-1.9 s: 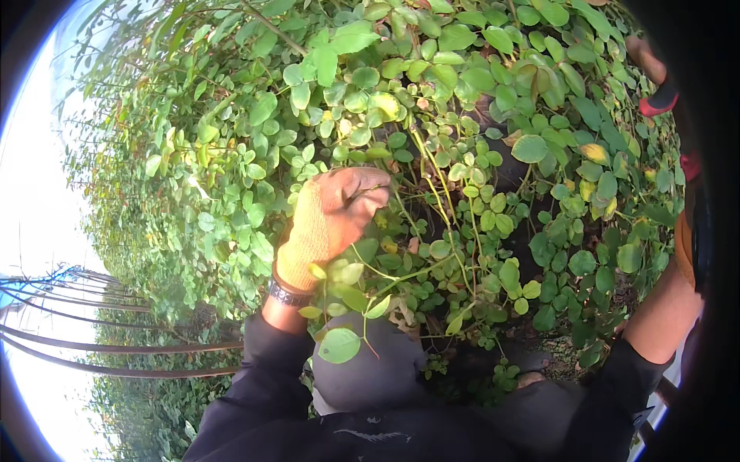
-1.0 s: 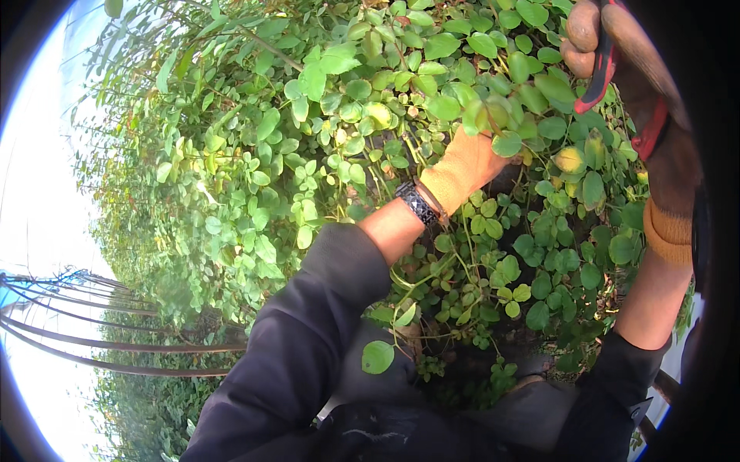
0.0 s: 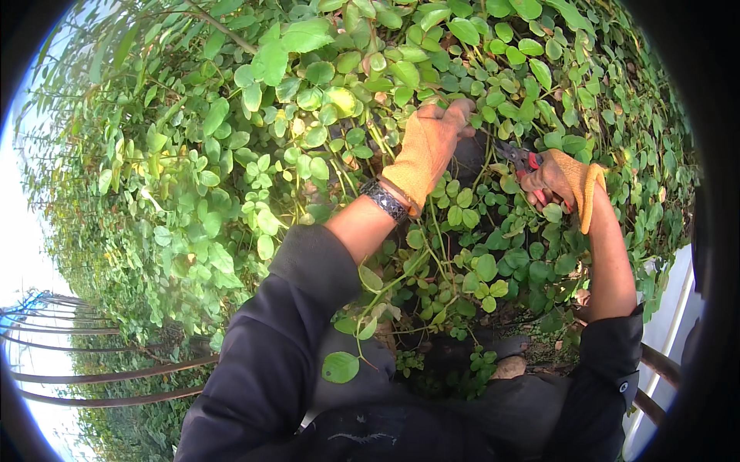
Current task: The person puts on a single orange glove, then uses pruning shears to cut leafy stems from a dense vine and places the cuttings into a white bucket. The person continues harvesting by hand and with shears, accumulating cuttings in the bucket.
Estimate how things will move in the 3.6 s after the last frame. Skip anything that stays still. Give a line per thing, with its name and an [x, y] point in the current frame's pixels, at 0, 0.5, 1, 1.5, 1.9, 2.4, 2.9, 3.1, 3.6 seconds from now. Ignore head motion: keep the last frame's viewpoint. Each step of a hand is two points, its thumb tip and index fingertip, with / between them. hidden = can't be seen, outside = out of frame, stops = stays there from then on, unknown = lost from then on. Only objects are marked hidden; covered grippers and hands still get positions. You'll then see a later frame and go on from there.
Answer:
red-handled pruning shears: [527, 163] [520, 172] [518, 159] [489, 148] [494, 154] [504, 153] [519, 131] [574, 23] hidden
bunch of reddish-green leafy shoots: hidden [453, 113] [478, 151] [347, 22] [436, 60] [481, 179] [420, 39] [423, 26] [448, 23]
left hand: [460, 107]/[469, 106] [480, 132]/[486, 128] [483, 180]/[493, 158] [359, 49]/[354, 42] [415, 84]/[417, 65] [431, 189]/[453, 162] [427, 60]/[430, 44] [438, 54]/[437, 47] [454, 60]/[446, 48]
right hand: [528, 187]/[538, 197] [506, 172]/[512, 185] [510, 170]/[518, 179] [495, 176]/[506, 182] [490, 179]/[499, 183] [507, 176]/[514, 187] [516, 162]/[521, 168] [564, 44]/[538, 38] unknown

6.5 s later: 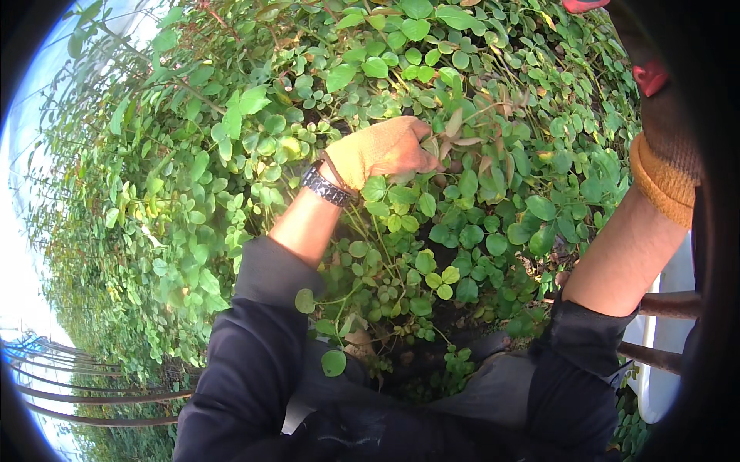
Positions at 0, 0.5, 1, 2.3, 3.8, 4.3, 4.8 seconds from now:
red-handled pruning shears: hidden hidden hidden [476, 167] [380, 125] [408, 114] [579, 55]
bunch of reddish-green leafy shoots: [465, 136] [515, 160] [527, 149] [372, 99] hidden hidden hidden
left hand: [432, 165]/[428, 148] [480, 175]/[483, 157] [501, 177]/[499, 152] [395, 134]/[403, 120] unknown

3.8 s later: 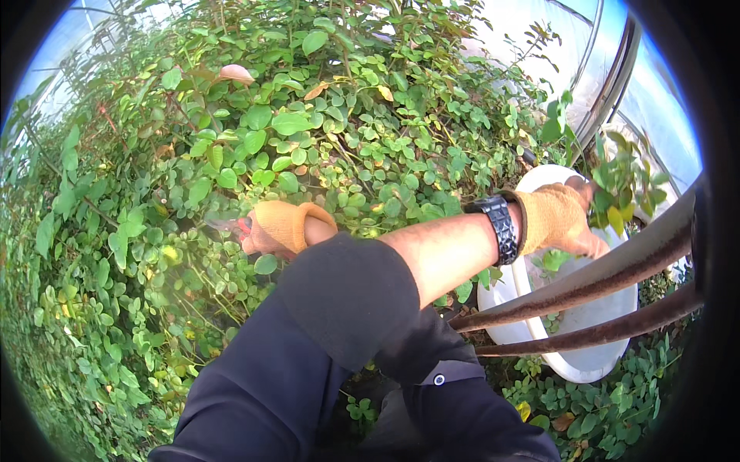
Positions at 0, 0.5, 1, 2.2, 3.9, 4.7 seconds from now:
red-handled pruning shears: [238, 226] [261, 213] [415, 117] [207, 141] [329, 101] [277, 246]
left hand: [594, 244]/[581, 185] [471, 222]/[477, 216] [275, 175]/[275, 162] [232, 142]/[224, 125] [343, 257]/[352, 219] [240, 178]/[253, 160]
right hand: [252, 251]/[263, 247] [263, 235]/[273, 236] [396, 104]/[388, 104] [216, 186]/[220, 164] [330, 63]/[306, 46] [270, 248]/[258, 253]

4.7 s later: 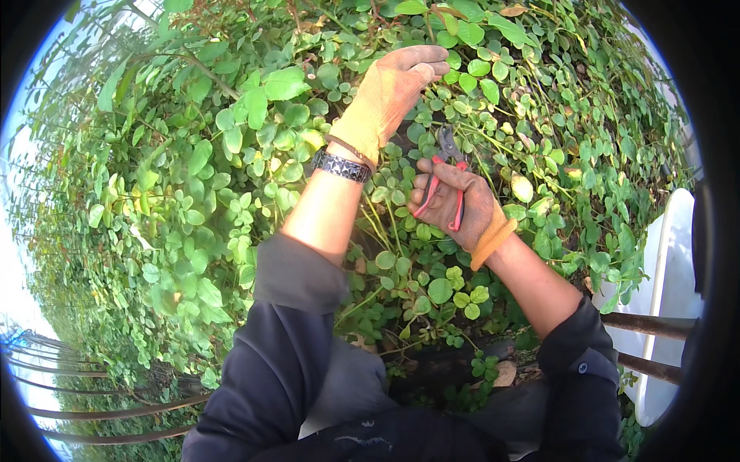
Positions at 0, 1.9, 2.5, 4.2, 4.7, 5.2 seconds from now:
red-handled pruning shears: [451, 164] [466, 152] [414, 221] hidden hidden hidden
left hand: [434, 69]/[445, 56] [442, 165]/[457, 127] [536, 92]/[528, 88] [470, 255]/[471, 251] [511, 271]/[524, 252] [508, 108]/[503, 90]
right hand: [443, 164]/[424, 166] [475, 158]/[457, 154] [402, 187]/[391, 201] unknown

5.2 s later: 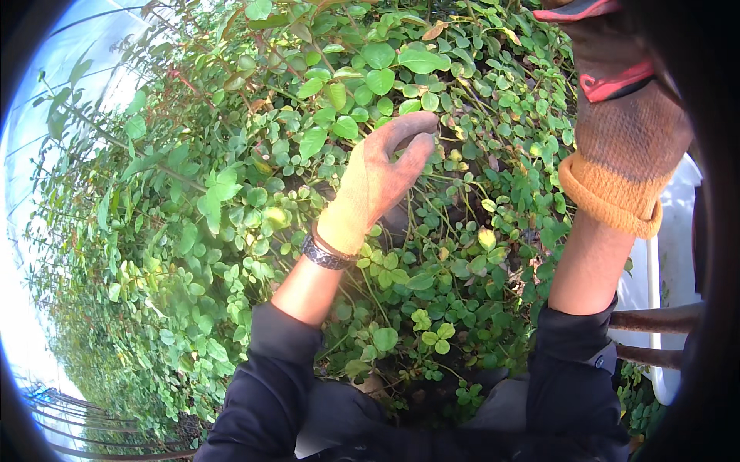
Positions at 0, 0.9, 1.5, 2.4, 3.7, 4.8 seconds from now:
red-handled pruning shears: [610, 40] [490, 88] [361, 109] [436, 194] [438, 185] [442, 189]
left hand: [433, 143]/[431, 123] [423, 201]/[423, 168] [395, 117]/[391, 103] [427, 207]/[436, 176] [427, 201]/[431, 185] [427, 205]/[432, 185]

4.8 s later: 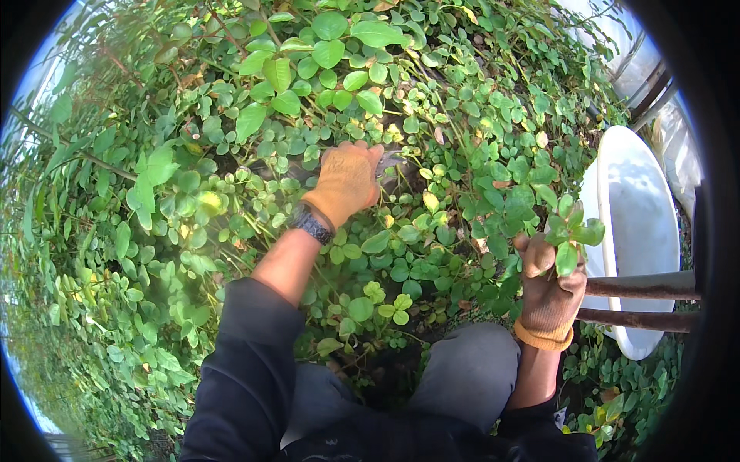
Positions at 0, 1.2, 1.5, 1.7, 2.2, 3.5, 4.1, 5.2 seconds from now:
bunch of green leafy cuttings: [567, 231] [475, 130] [479, 152] [511, 212] [550, 126] [458, 95] [463, 152] [549, 273]
left hand: [368, 179]/[373, 159] [370, 184]/[376, 157] [366, 184]/[374, 157] [367, 181]/[374, 155] [370, 189]/[373, 166] [364, 186]/[369, 168] [363, 184]/[370, 173] [367, 188]/[370, 174]
right hand: [562, 244]/[549, 218] [463, 143]/[467, 131] [466, 158]/[468, 149] [495, 202]/[492, 195] [536, 126]/[544, 118] [462, 94]/[444, 106] [466, 139]/[456, 144] [514, 276]/[509, 277]

